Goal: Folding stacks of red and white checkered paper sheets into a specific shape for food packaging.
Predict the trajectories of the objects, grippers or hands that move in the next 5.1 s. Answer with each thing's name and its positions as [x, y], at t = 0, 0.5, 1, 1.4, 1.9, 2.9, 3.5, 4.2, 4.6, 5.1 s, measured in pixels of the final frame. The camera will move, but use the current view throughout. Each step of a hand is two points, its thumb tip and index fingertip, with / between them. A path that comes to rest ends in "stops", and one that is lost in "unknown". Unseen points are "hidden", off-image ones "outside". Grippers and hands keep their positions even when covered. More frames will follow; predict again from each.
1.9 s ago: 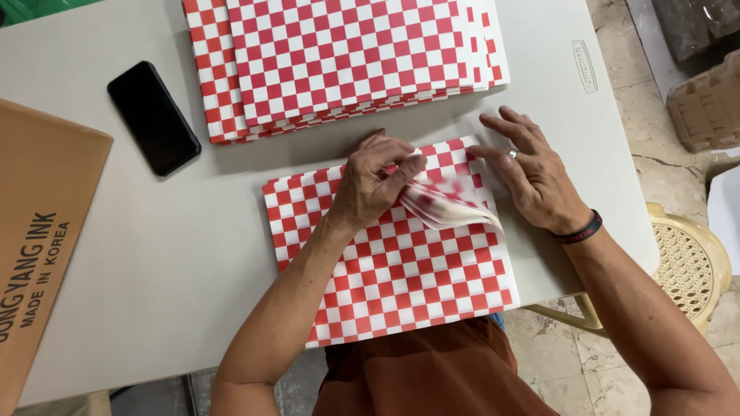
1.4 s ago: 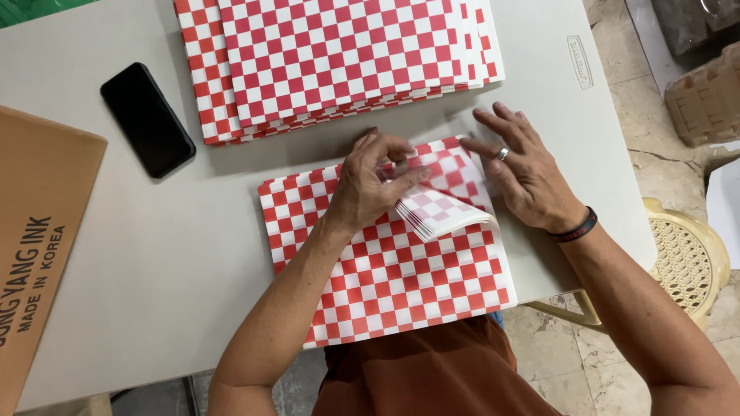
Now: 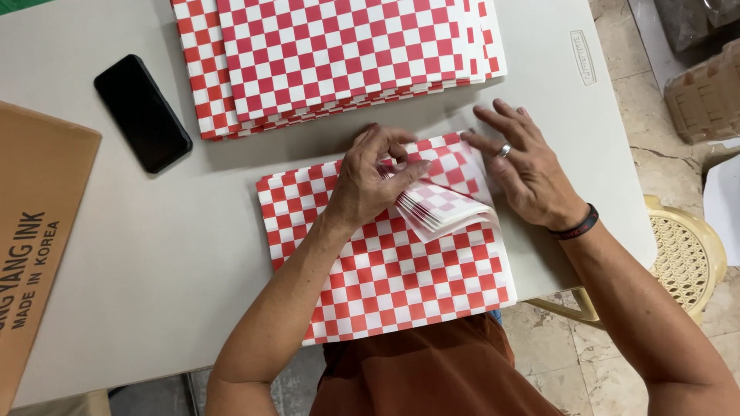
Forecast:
left hand: [427, 169]/[412, 143] [429, 172]/[402, 180] [424, 167]/[412, 151] [428, 168]/[403, 179] [422, 159]/[407, 183] [426, 166]/[403, 178] [427, 164]/[407, 180] [424, 164]/[403, 181] [425, 166]/[409, 153] [425, 160]/[404, 177]

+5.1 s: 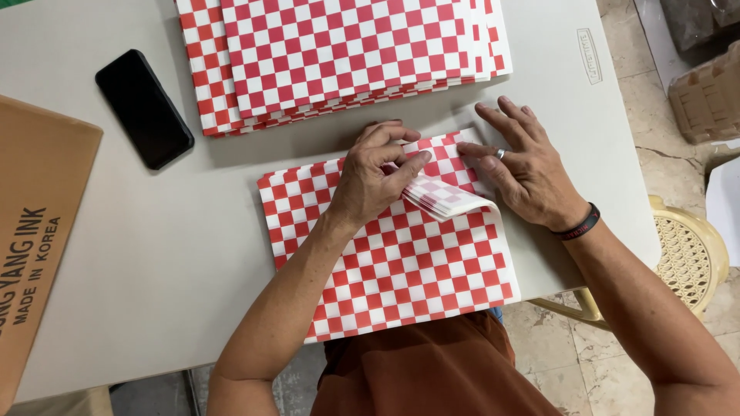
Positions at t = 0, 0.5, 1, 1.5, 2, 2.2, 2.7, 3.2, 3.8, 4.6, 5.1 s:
right hand: [484, 158]/[461, 145] [490, 153]/[466, 139] [503, 148]/[472, 139] [484, 161]/[458, 150] [490, 151]/[466, 139] [480, 161]/[458, 145] [498, 149]/[468, 135] [480, 160]/[457, 144] [487, 152]/[464, 139] [484, 159]/[462, 143] [488, 153]/[465, 139]

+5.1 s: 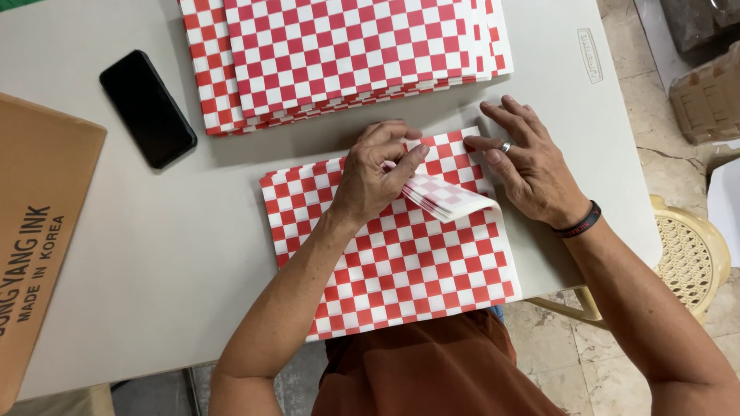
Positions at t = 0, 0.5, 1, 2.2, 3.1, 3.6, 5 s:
left hand: [427, 150]/[409, 175] [420, 147]/[405, 168] [424, 150]/[405, 170] [423, 162]/[417, 153] [424, 166]/[416, 168] [432, 172]/[421, 156] [426, 174]/[417, 170]
right hand: [489, 153]/[467, 139] [499, 146]/[469, 133] [485, 160]/[462, 142] [462, 156]/[467, 164] [471, 144]/[475, 157] [461, 151]/[470, 158] [474, 153]/[472, 153]

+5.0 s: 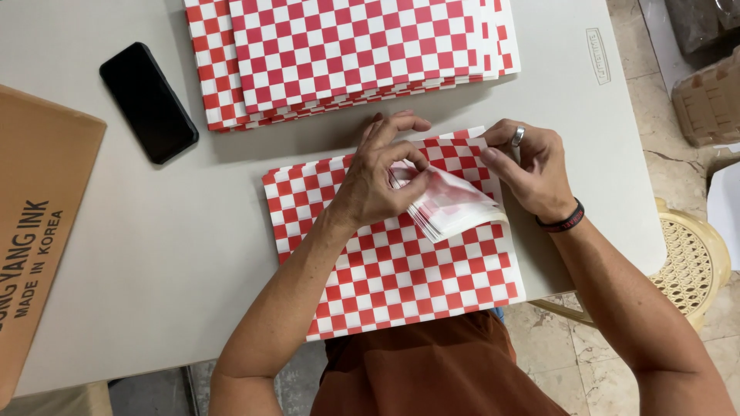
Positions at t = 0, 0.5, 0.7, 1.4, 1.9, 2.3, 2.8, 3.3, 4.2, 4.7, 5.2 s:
left hand: [432, 175]/[423, 170] [426, 180]/[422, 174] [437, 178]/[445, 159] [430, 185]/[428, 178] [421, 151]/[423, 170] [434, 167]/[409, 175] [433, 172]/[430, 159] [438, 171]/[421, 175] [434, 167]/[426, 139] [432, 171]/[425, 169] [412, 164]/[416, 174]
right hand: [481, 154]/[478, 154] [464, 153]/[478, 161] [466, 158]/[485, 163] [471, 155]/[475, 160] [526, 158]/[471, 155] [486, 163]/[475, 143] [514, 149]/[490, 126] [480, 169]/[461, 147] [503, 148]/[483, 123] [505, 145]/[484, 125] [506, 146]/[484, 129]

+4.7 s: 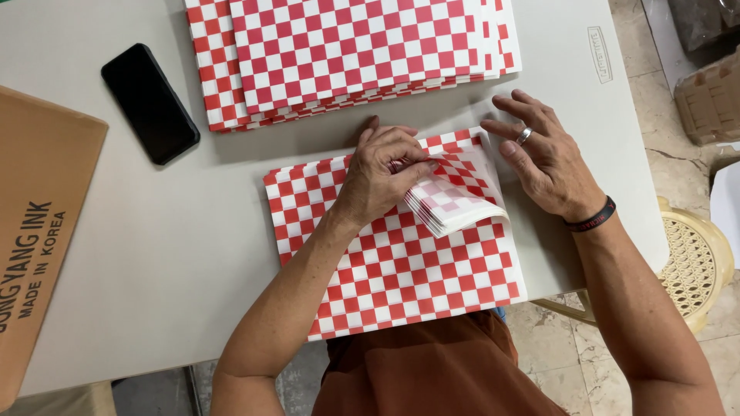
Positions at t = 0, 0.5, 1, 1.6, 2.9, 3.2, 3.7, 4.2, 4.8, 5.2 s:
left hand: [433, 170]/[427, 169] [413, 163]/[417, 173] [435, 166]/[428, 135] [421, 147]/[418, 179] [436, 162]/[425, 158] [432, 149]/[418, 176] [440, 160]/[421, 124] [439, 158]/[416, 172] [437, 167]/[426, 163] [420, 168]/[418, 168]
right hand: [507, 144]/[486, 124] [507, 145]/[485, 128] [493, 154]/[475, 134] [500, 149]/[479, 138] [509, 144]/[483, 120] [501, 146]/[479, 134] [509, 143]/[482, 126] [490, 153]/[468, 141] [518, 141]/[492, 108] [516, 141]/[486, 119]

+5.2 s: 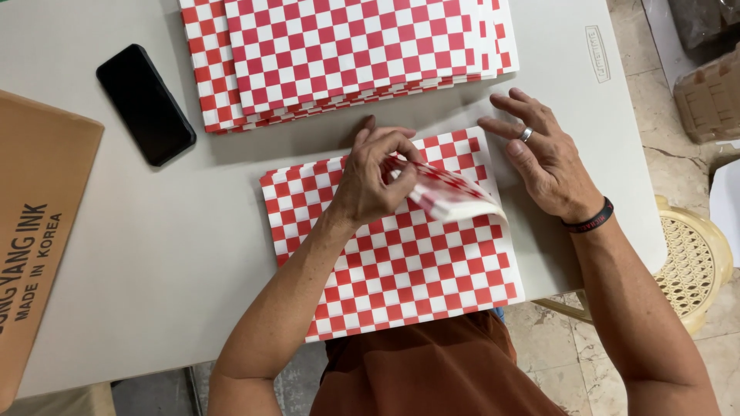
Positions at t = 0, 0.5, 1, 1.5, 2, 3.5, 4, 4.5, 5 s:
left hand: [416, 170]/[414, 169] [435, 171]/[415, 169] [424, 163]/[425, 145] [430, 167]/[425, 147] [432, 168]/[412, 169] [430, 157]/[414, 179] [435, 168]/[418, 132] [433, 163]/[411, 175] [433, 156]/[412, 172]
right hand: [511, 143]/[481, 120] [487, 153]/[471, 137] [494, 152]/[470, 123] [515, 139]/[485, 110] [485, 153]/[468, 139] [493, 148]/[472, 139] [504, 145]/[479, 125] [482, 154]/[465, 147] [495, 148]/[472, 138]

